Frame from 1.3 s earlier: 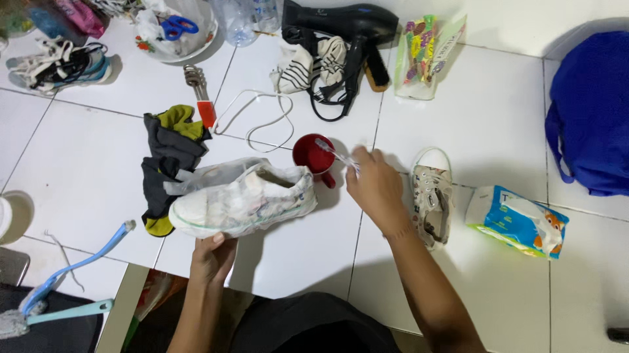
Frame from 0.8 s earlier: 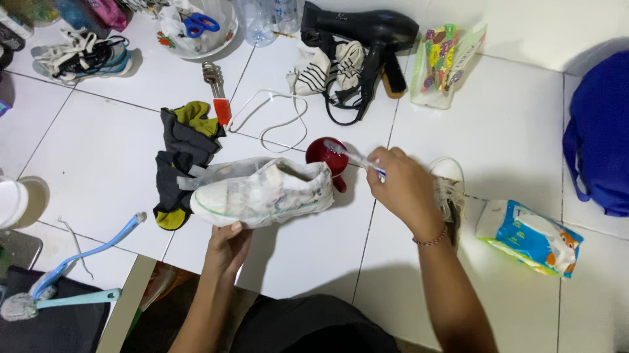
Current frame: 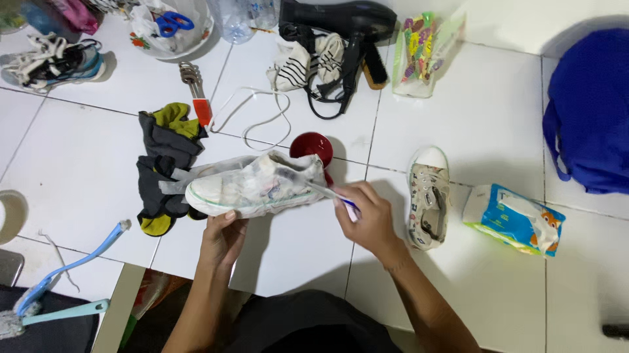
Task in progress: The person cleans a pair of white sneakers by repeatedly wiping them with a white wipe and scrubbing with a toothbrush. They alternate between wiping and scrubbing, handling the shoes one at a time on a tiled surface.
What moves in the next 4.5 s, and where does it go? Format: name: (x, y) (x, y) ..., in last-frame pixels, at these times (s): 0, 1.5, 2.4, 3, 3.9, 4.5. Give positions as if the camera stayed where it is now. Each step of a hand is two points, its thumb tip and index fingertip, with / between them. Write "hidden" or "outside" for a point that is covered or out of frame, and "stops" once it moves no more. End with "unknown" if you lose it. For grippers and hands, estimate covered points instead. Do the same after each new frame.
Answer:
white sneaker covered in wet tissue: (258, 187) (355, 240) (375, 225) (390, 224) stops
blue and white toothbrush: (324, 191) (424, 264) (435, 290) (409, 294) (431, 310) (436, 314)
left hand: (235, 218)/(229, 188) (324, 207)/(358, 209) (349, 204)/(372, 206) (360, 208)/(381, 206) stops
right hand: (335, 201)/(332, 195) (412, 287)/(401, 289) (436, 339)/(435, 309) (411, 339)/(416, 306) outside/(435, 313) outside/(443, 319)

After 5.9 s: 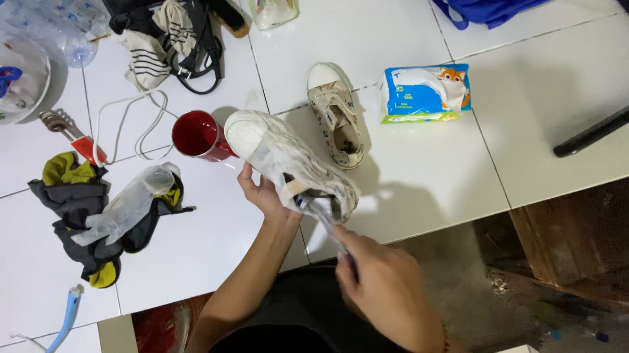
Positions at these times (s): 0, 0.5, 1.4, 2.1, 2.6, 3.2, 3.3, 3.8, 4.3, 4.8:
blue and white toothbrush: (330, 229) (346, 227) (347, 228) (386, 182) (352, 203) (349, 195) (352, 192) (403, 167) (389, 171) (389, 171)
white tissue sheet: (430, 82) (430, 82) (430, 82) (430, 82) (430, 82) (430, 82) (430, 82) (430, 82) (426, 77) (412, 92)
left hand: (250, 167)/(274, 153) (249, 166)/(272, 147) (250, 170)/(268, 149) (252, 158)/(275, 152) (270, 151)/(291, 151) (273, 205)/(299, 212) (275, 204)/(297, 212) (272, 223)/(281, 221) (294, 313)/(293, 285) (309, 174)/(294, 118)
right hand: (346, 260)/(332, 228) (361, 261)/(354, 227) (365, 262)/(357, 228) (395, 220)/(400, 189) (352, 217)/(344, 215) (344, 216)/(340, 216) (349, 214)/(341, 214) (404, 190)/(416, 183) (451, 86)/(452, 79) (447, 87)/(442, 80)

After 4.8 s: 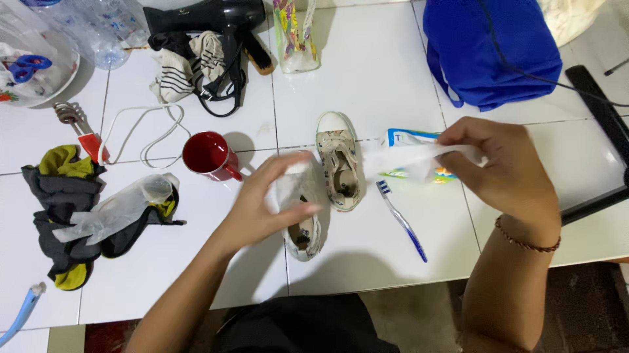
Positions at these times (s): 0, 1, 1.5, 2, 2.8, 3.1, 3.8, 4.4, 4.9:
white tissue sheet: (415, 157) (298, 188) (266, 166) (261, 163) (317, 193) (313, 199) (342, 183) (377, 238) (337, 278)
left hand: (317, 214)/(312, 162) (261, 169)/(262, 165) (253, 167)/(239, 178) (247, 182)/(241, 181) (270, 162)/(294, 163) (279, 170)/(301, 172) (278, 169)/(281, 161) (293, 220)/(294, 229) (288, 215)/(287, 231)
right hand: (446, 161)/(442, 154) (308, 220)/(318, 180) (272, 223)/(279, 194) (245, 230)/(280, 181) (380, 187)/(375, 175) (350, 200)/(360, 180) (372, 187)/(371, 189) (406, 237)/(405, 234) (369, 273)/(365, 269)

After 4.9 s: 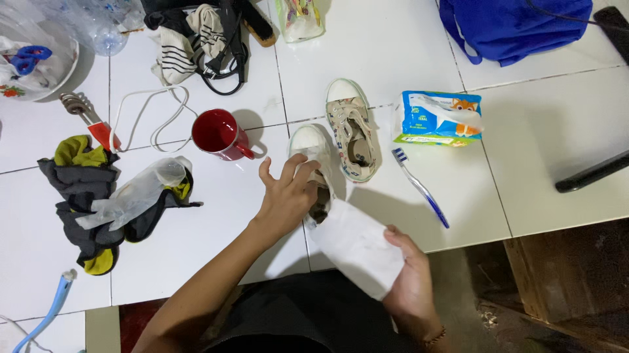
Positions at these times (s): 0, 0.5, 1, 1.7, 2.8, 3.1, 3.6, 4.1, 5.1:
white tissue sheet: (357, 247) (353, 188) (329, 178) (330, 157) (358, 230) (350, 226) (337, 227) (348, 214) (346, 169)
left hand: (302, 188)/(302, 204) (312, 183)/(300, 181) (316, 192)/(304, 168) (312, 185)/(297, 180) (316, 208)/(311, 209) (305, 207)/(310, 225) (309, 213)/(305, 213) (320, 200)/(311, 199) (312, 183)/(307, 189)
right hand: (389, 240)/(385, 237) (384, 191)/(371, 182) (350, 180)/(347, 175) (355, 159)/(350, 155) (384, 237)/(376, 230) (377, 239)/(375, 235) (362, 246)/(374, 219) (355, 212)/(349, 196) (331, 193)/(347, 178)

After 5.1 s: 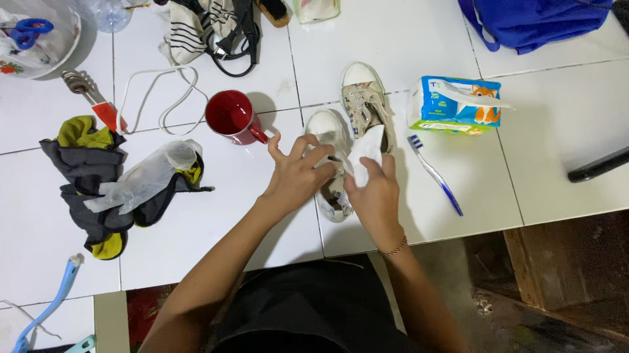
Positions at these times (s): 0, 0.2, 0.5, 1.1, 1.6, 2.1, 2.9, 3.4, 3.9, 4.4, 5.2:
white tissue sheet: (366, 155) (364, 153) (366, 149) (326, 173) (320, 184) (318, 181) (316, 187) (312, 183) (313, 183) (316, 180) (317, 177)
left hand: (332, 168)/(327, 174) (325, 163)/(316, 171) (316, 167)/(307, 164) (313, 167)/(304, 163) (306, 162)/(299, 162) stops
right hand: (350, 179)/(366, 164) (353, 178)/(364, 162) (368, 168)/(364, 160) (341, 191)/(337, 184) (330, 182)/(322, 174) (323, 183)/(319, 177) (325, 172)/(330, 173) (320, 196)/(322, 175) (316, 192)/(318, 169) (319, 195)/(329, 171) (320, 191)/(331, 171)

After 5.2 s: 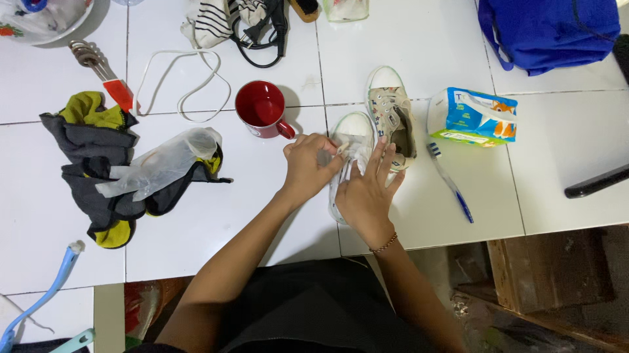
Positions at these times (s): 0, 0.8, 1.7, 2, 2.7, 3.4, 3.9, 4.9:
white tissue sheet: (345, 176) (345, 178) (358, 191) (361, 189) (352, 187) (354, 183) (357, 178) (351, 179)
left hand: (343, 162)/(336, 161) (340, 161)/(336, 160) (354, 177)/(352, 181) (353, 171)/(352, 176) (345, 178)/(342, 181) (344, 177)/(341, 177) (341, 171)/(344, 172) (353, 177)/(349, 169)
right hand: (349, 190)/(358, 171) (347, 190)/(357, 170) (411, 175)/(408, 166) (381, 185)/(382, 180) (359, 199)/(357, 190) (356, 199)/(362, 174) (364, 207)/(355, 198) (359, 180)/(370, 142)

